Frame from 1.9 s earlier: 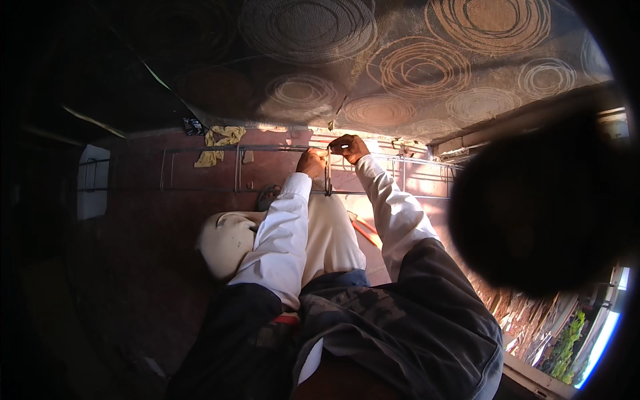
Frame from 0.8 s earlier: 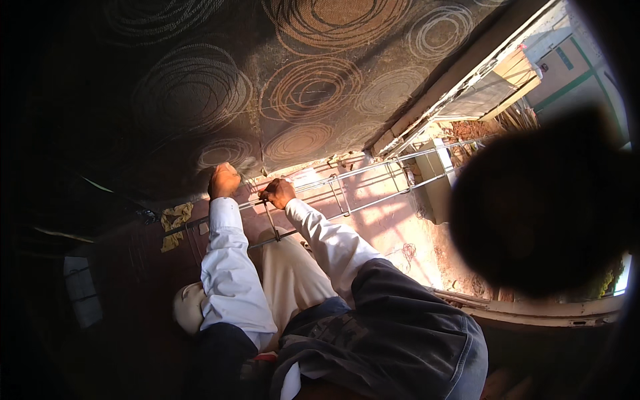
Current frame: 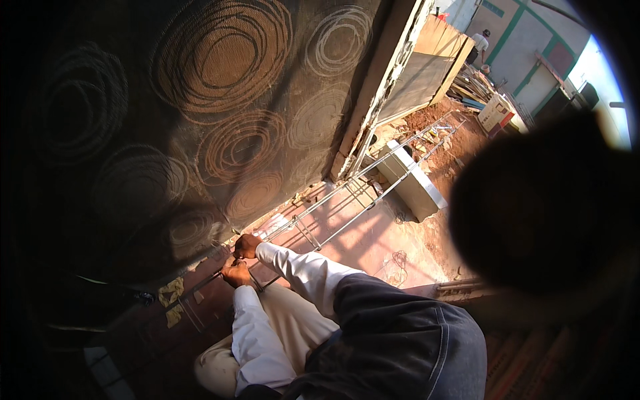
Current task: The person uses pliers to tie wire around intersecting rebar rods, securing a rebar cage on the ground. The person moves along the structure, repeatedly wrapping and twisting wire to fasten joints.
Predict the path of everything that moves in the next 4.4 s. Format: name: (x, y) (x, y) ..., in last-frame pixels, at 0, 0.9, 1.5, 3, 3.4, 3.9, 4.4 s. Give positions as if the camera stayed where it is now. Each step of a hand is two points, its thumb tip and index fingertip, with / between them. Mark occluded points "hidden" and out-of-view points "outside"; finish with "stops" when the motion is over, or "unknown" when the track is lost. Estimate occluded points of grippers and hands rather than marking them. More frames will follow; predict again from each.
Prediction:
orange-handled pliers: (315, 290) (315, 290) (315, 290) (315, 290) (315, 290) (324, 284) (341, 287)
bunch of thin tie wire: hidden hidden hidden (257, 242) (234, 248) (227, 247) hidden
left hand: (241, 261)/(237, 256) (251, 253)/(248, 248) (248, 254)/(245, 252) (263, 250)/(262, 244) (243, 252)/(243, 252) (232, 254)/(229, 252) (226, 255)/(221, 245)
right hand: (235, 256)/(241, 253) (248, 243)/(245, 243) (245, 240)/(240, 237) (275, 257)/(264, 253) (322, 278)/(318, 270) (342, 285)/(336, 275) (368, 284)/(366, 276)

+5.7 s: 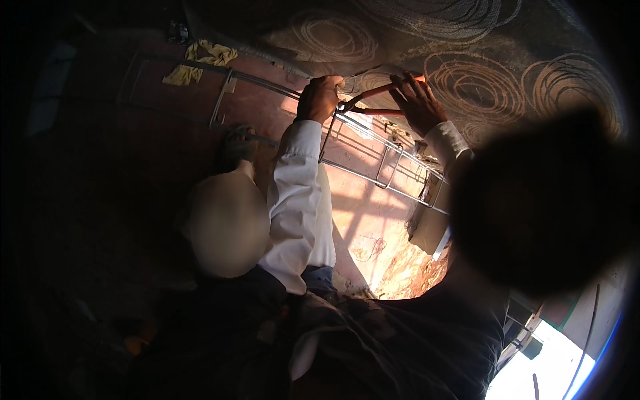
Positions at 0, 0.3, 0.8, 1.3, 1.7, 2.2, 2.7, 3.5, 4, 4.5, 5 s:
orange-handled pliers: (378, 100) (373, 100) (381, 97) (373, 95) (377, 94) (359, 84) (327, 74) (334, 74) (351, 74) (360, 81) (359, 88)
left hand: (335, 87)/(340, 80) (334, 88)/(340, 80) (371, 102)/(378, 79) (390, 104)/(386, 90) (392, 102)/(386, 88) (331, 137)/(312, 126) (278, 167)/(256, 162) (291, 156)/(270, 137) (377, 94)/(366, 73) (363, 95)/(355, 79) (342, 114)/(332, 110)
right hand: (406, 101)/(393, 87) (406, 99)/(394, 91) (408, 101)/(400, 96) (399, 86)/(384, 76) (400, 91)/(400, 87) (414, 110)/(407, 95) (396, 84)/(388, 77) (388, 87)/(378, 75) (375, 73)/(360, 70) (380, 78)/(376, 70) (389, 80)/(391, 80)

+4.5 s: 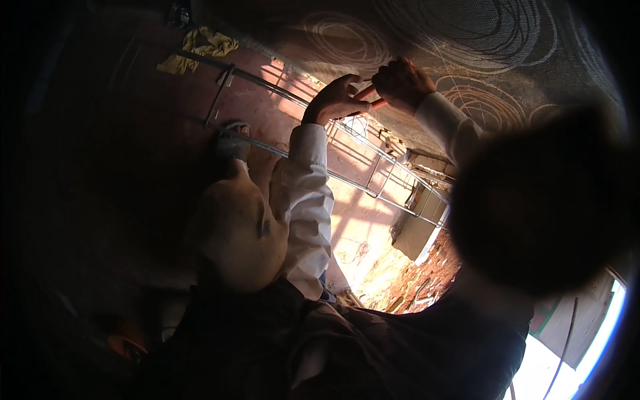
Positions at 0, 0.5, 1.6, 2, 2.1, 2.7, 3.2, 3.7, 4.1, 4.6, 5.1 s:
orange-handled pliers: (371, 98) (371, 103) (386, 187) (314, 210) (310, 206) (312, 203) (308, 199) (310, 200) hidden hidden hidden
bunch of thin tie wire: hidden (352, 133) (372, 143) (418, 116) (410, 118) (359, 128) (321, 138) (326, 137) (316, 134) (323, 126) (386, 187)
left hand: (366, 106)/(359, 87) (341, 122)/(331, 117) (364, 141)/(356, 131) (412, 121)/(402, 112) (403, 133)/(401, 118) (333, 121)/(334, 116) (311, 132)/(313, 122) (302, 135)/(307, 120) (303, 125)/(308, 119) (309, 119)/(317, 110) (379, 179)/(380, 167)
right hand: (385, 90)/(382, 81) (394, 93)/(395, 93) (379, 198)/(372, 204) (313, 224)/(318, 226) (312, 222)/(318, 220) (318, 211)/(324, 202) (312, 203)/(318, 196) (307, 202)/(314, 195) (306, 201)/(311, 195) (308, 199)/(312, 194) (312, 203)/(317, 199)

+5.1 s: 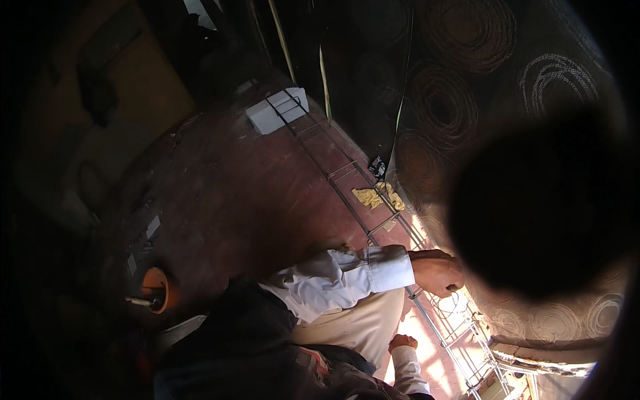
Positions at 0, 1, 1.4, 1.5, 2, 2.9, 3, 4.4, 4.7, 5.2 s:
orange-handled pliers: hidden hidden hidden hidden hidden hidden hidden (392, 346) (394, 361) (415, 366)
bunch of thin tie wire: (450, 302) (440, 299) (435, 290) (431, 290) (432, 290) (436, 291) (439, 291) (456, 308) (454, 312) (461, 303)
left hand: (446, 293)/(450, 287) (437, 290)/(436, 285) (434, 276)/(437, 274) (427, 277)/(429, 275) (428, 278)/(435, 273) (420, 278)/(422, 275) (421, 278)/(424, 275) (451, 297)/(451, 294) (450, 307)/(448, 304) (454, 299)/(452, 294)
right hand: (390, 343)/(395, 343) (386, 342)/(394, 343) (391, 343)/(397, 343) (388, 343)/(394, 342) (390, 341)/(393, 341) (392, 341)/(394, 340) (392, 340)/(395, 340) (389, 351)/(388, 357) (389, 364)/(381, 371) (404, 364)/(402, 371)

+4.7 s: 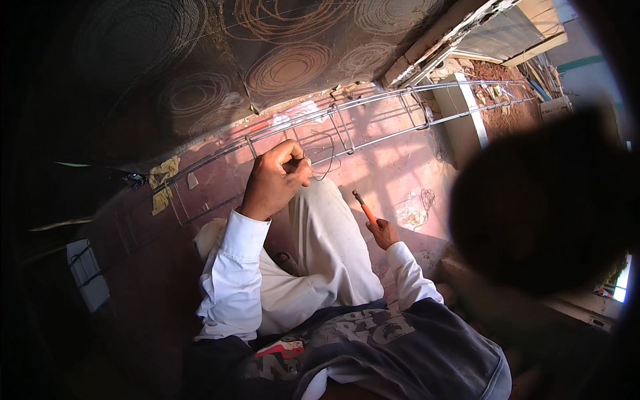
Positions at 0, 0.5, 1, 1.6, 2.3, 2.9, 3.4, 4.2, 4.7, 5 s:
orange-handled pliers: (368, 213) (385, 188) (348, 171) (357, 185) stops
bunch of thin tie wire: (319, 158) (312, 137) (267, 157) (324, 163) (382, 156) (375, 165) (370, 170) hidden hidden hidden
left hand: (308, 162)/(300, 166) (299, 147)/(290, 148) (255, 170)/(251, 172) (311, 174)/(307, 175) (371, 170)/(371, 167) (352, 159)/(353, 142) (366, 139)/(366, 138) (356, 158)/(356, 154) (347, 169)/(348, 166) (347, 167)/(347, 165)
right hand: (369, 223)/(375, 229) (376, 203)/(383, 205) (361, 191)/(366, 191) (380, 142)/(377, 142) (382, 113)/(375, 120) (407, 120)/(399, 110) (385, 124)/(375, 117) (362, 145)/(364, 152) (363, 146)/(358, 138) (356, 147)/(357, 141)

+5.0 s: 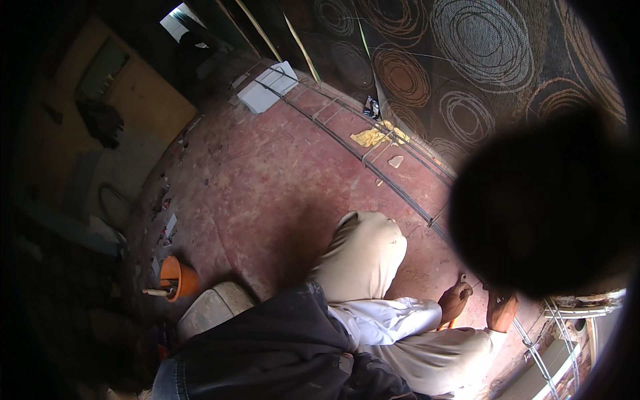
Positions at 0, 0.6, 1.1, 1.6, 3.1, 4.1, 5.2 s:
left hand: (469, 293)/(470, 292) (481, 284)/(483, 285) (480, 285)/(482, 284) (486, 293)/(484, 290) (483, 291)/(481, 290) (492, 297)/(489, 298) (485, 290)/(486, 303)
right hand: (495, 287)/(499, 285) (497, 283)/(505, 279) (500, 270)/(504, 268) (505, 272)/(507, 270) (486, 305)/(485, 305) (492, 309)/(491, 302) (496, 291)/(493, 298)

